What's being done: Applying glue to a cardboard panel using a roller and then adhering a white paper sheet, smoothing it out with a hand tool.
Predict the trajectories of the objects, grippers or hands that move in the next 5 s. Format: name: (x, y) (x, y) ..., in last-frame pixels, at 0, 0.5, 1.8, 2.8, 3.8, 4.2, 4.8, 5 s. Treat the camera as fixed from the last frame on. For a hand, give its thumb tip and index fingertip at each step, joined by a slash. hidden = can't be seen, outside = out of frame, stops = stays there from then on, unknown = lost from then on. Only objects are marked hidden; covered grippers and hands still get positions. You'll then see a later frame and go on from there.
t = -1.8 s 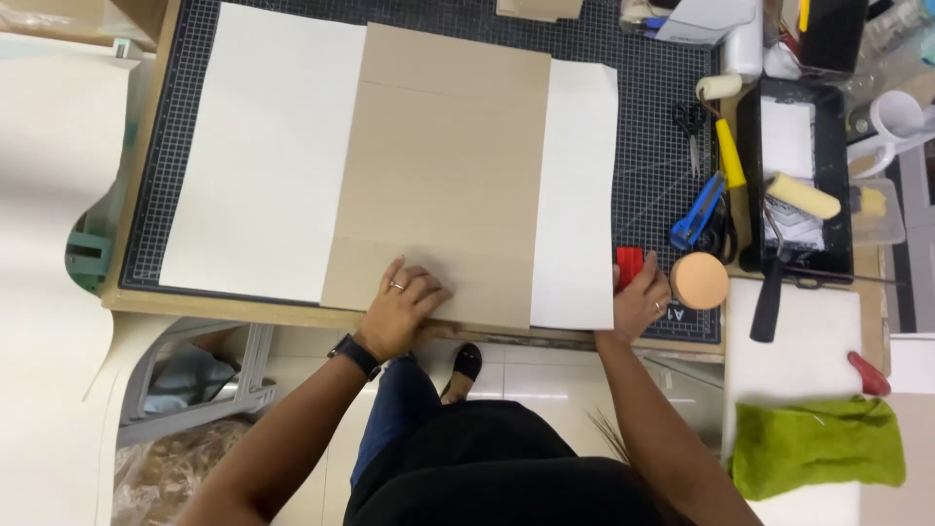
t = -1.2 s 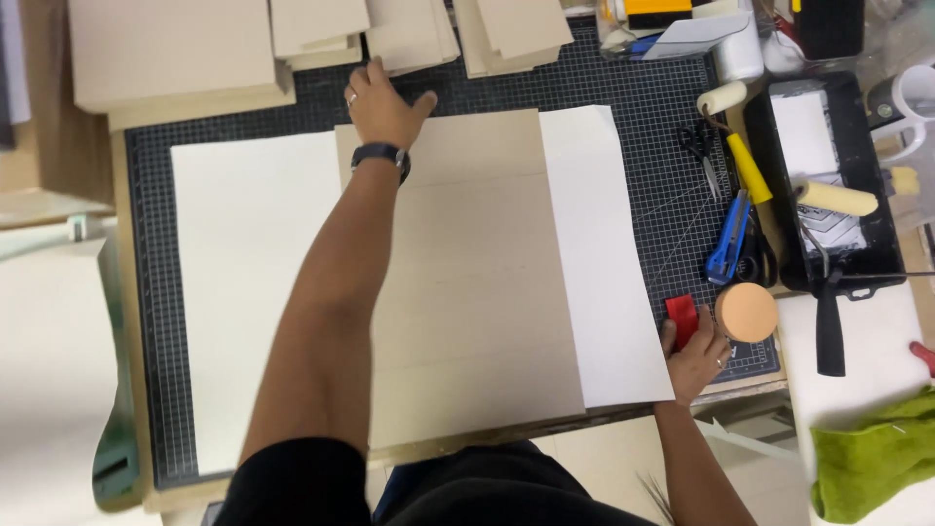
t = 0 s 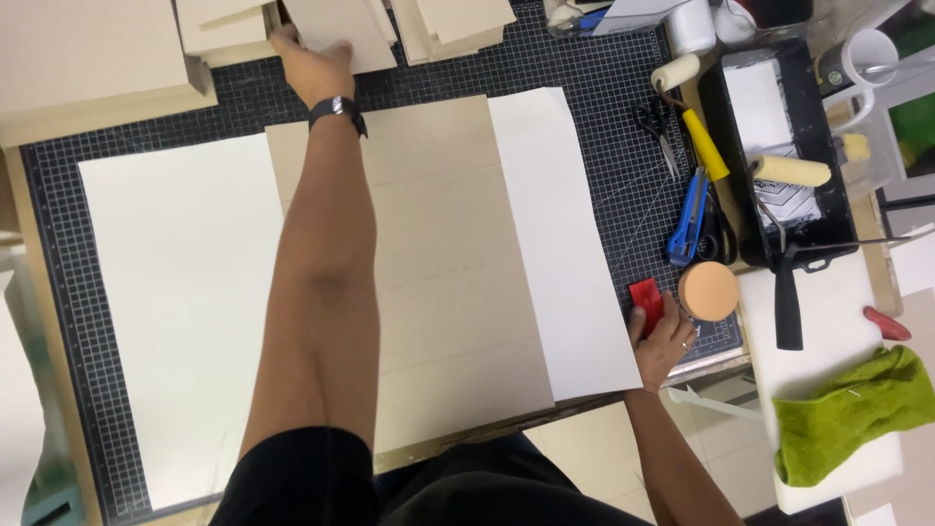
small rectangular cardboard panel: hidden (444, 259) (465, 279) stops
small rectangular cardboard panel: (339, 22) (400, 265) (386, 298) (391, 284) stops
black-handled glue roller: (785, 237) (785, 237) (785, 237) (785, 237) (833, 230) (808, 190) (838, 208) (866, 253)
left hand: (341, 42)/(296, 28) (386, 336)/(356, 319) (376, 373)/(354, 341) (394, 380)/(358, 340) (434, 317)/(412, 288) (441, 321)/(420, 288) stops
right hand: (641, 310)/(668, 295) (679, 320)/(714, 307) (498, 312)/(507, 279) (503, 309)/(525, 264) (840, 280)/(851, 254) (820, 233)/(823, 204) (873, 247)/(872, 220) (922, 284)/(903, 264)

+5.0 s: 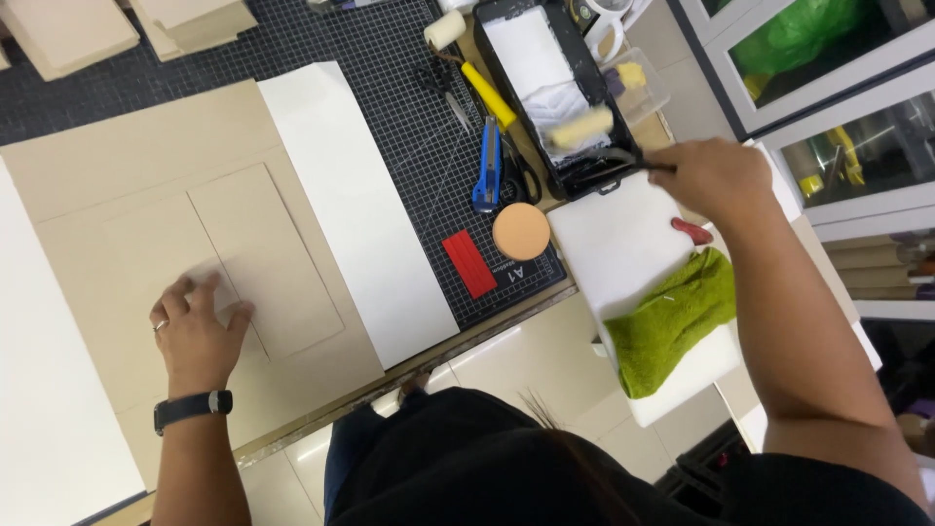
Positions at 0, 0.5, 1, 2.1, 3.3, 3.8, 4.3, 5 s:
black-handled glue roller: (614, 158) (585, 127) (611, 145) (604, 153) (207, 271) (185, 385) (122, 339) (89, 363)
left hand: (246, 308)/(215, 278) (250, 310)/(216, 275) (250, 313)/(214, 276) (250, 314)/(214, 278) (284, 341)/(261, 309) (312, 405)/(291, 353) (306, 416)/(294, 361) (301, 420)/(294, 367)
right hand: (648, 172)/(642, 160) (617, 147)/(612, 126) (654, 162)/(651, 158) (640, 173)/(642, 157) (299, 328)/(282, 287) (246, 440)/(259, 395) (188, 382)/(198, 342) (150, 395)/(161, 350)

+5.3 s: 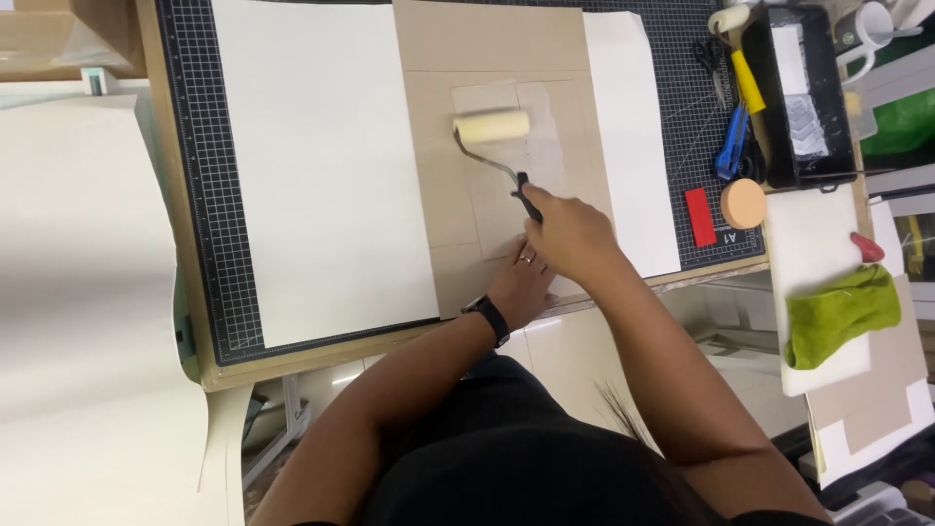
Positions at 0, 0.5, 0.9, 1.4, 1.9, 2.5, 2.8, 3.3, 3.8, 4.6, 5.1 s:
black-handled glue roller: (507, 169) (529, 285) (532, 289) (519, 249) (541, 295) (560, 121) (594, 204) (585, 118) (619, 256) (586, 262) (570, 258)
left hand: (558, 301)/(558, 258) (460, 302)/(459, 276) (449, 297)/(449, 265) (448, 297)/(451, 265) (461, 304)/(456, 264) (480, 308)/(479, 274) stops
right hand: (534, 222)/(525, 194) (560, 355)/(558, 322) (564, 358)/(559, 323) (539, 312)/(540, 280) (586, 363)/(576, 323) (581, 167)/(574, 142) (626, 256)/(620, 232) (605, 167)/(602, 140) (648, 318)/(642, 287) (614, 326)/(603, 291) (594, 324)/(588, 282)

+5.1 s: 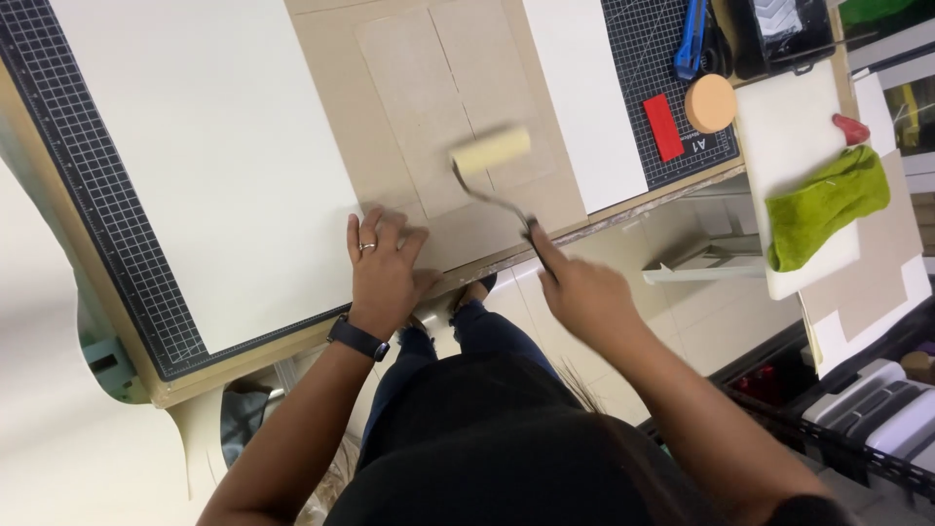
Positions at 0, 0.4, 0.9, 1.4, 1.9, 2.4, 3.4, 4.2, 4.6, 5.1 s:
small rectangular cardboard panel: (491, 88) (491, 88) (491, 88) (519, 121) (552, 130) (566, 126) (624, 73) (578, 41) stops
black-handled glue roller: (508, 206) (669, 147) (793, 41) stops
left hand: (437, 275)/(426, 238) (432, 169)/(418, 141) outside (514, 9)/(487, 27) (573, 81)/(501, 60) (600, 88)/(502, 59) (635, 25)/(571, 5) (506, 4)/outside stops
right hand: (545, 273)/(535, 228) (718, 231)/(719, 184) (818, 86)/(822, 61) (602, 163)/(593, 144) (571, 134)/(574, 126) (600, 112)/(589, 106) (627, 71)/(616, 46) (541, 60)/(577, 12) stops

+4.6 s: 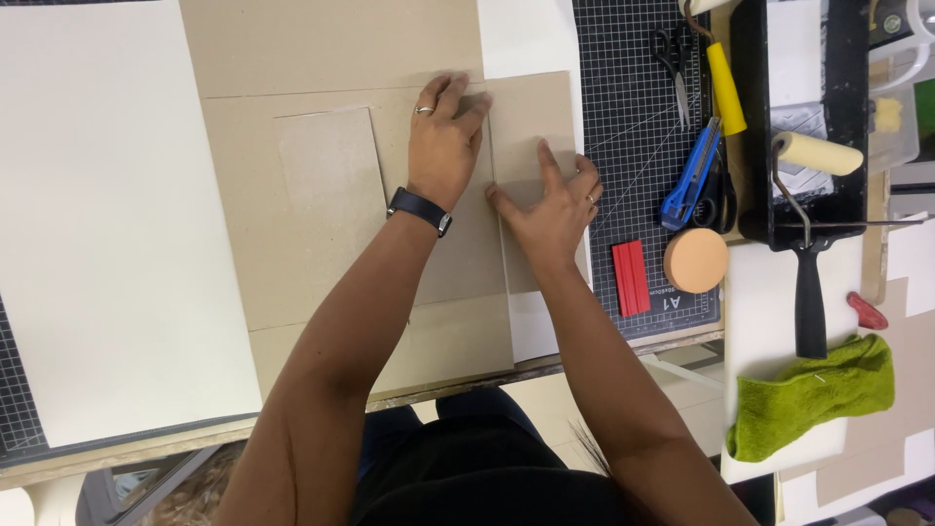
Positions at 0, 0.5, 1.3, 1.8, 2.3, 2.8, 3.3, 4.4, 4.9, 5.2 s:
white paper sheet with attached cardboard panels: (292, 209) (292, 209) (292, 209) (292, 209) (292, 209) (292, 209) (292, 209) (292, 209) (292, 209) (275, 244)
left hand: (464, 118)/(487, 98) (468, 119)/(487, 99) (496, 154)/(487, 103) (497, 152)/(488, 103) (512, 192)/(503, 122) (509, 188)/(504, 121) (517, 208)/(515, 138) (539, 305)/(570, 274) (521, 337)/(514, 293) (448, 476)/(444, 458)
right hand: (487, 188)/(540, 144) (489, 191)/(541, 144) (486, 195)/(540, 150) (490, 193)/(539, 152) (521, 190)/(564, 145) (531, 200)/(573, 147) (559, 118)/(554, 82) (523, 92)/(530, 74) (483, 121)/(463, 89) (483, 193)/(476, 155)

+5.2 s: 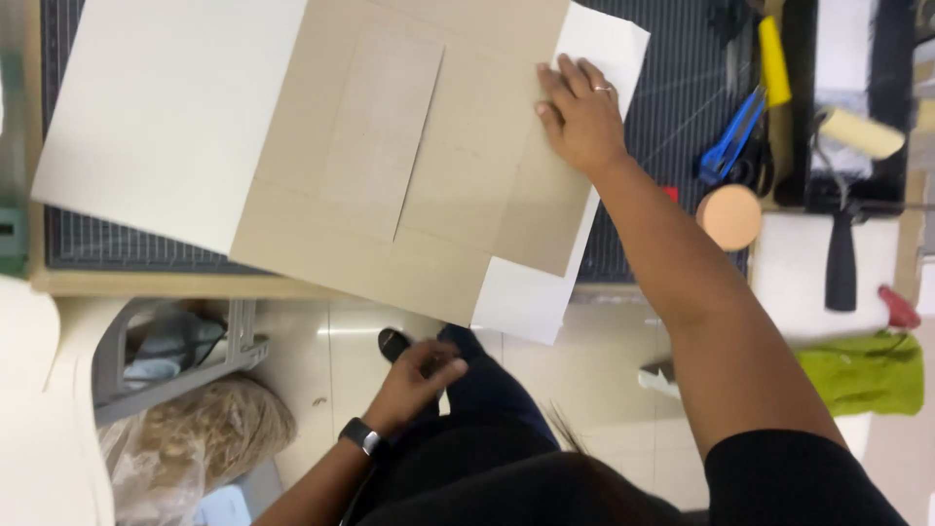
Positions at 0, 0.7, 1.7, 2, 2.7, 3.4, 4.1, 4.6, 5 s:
white paper sheet with attached cardboard panels: (343, 124) (302, 173) (333, 135) (358, 98) (359, 104) (342, 92) (308, 86) stops
small rectangular cardboard panel: (380, 134) (380, 134) (380, 134) (380, 134) (380, 134) (380, 134) (387, 115) (388, 128) (495, 146)
red plastic squeegee: (669, 196) (669, 196) (669, 196) (669, 196) (687, 158) (653, 82) (639, 73) stops
left hand: (463, 364)/(459, 356) (213, 493)/(297, 411) (62, 169)/(92, 162) (187, 148)/(148, 102) (196, 118)/(174, 89) (231, 236)/(209, 185) (304, 127)/(245, 79) (376, 92)/(255, 70) (463, 98)/(389, 70)
right hand: (542, 105)/(542, 67) (463, 206)/(457, 164) (447, 270)/(462, 230) (634, 239)/(654, 220) (674, 168)/(700, 142) (640, 70)/(663, 55) (383, 85)/(393, 73) (365, 61)/(367, 75) (434, 70)/(439, 49)

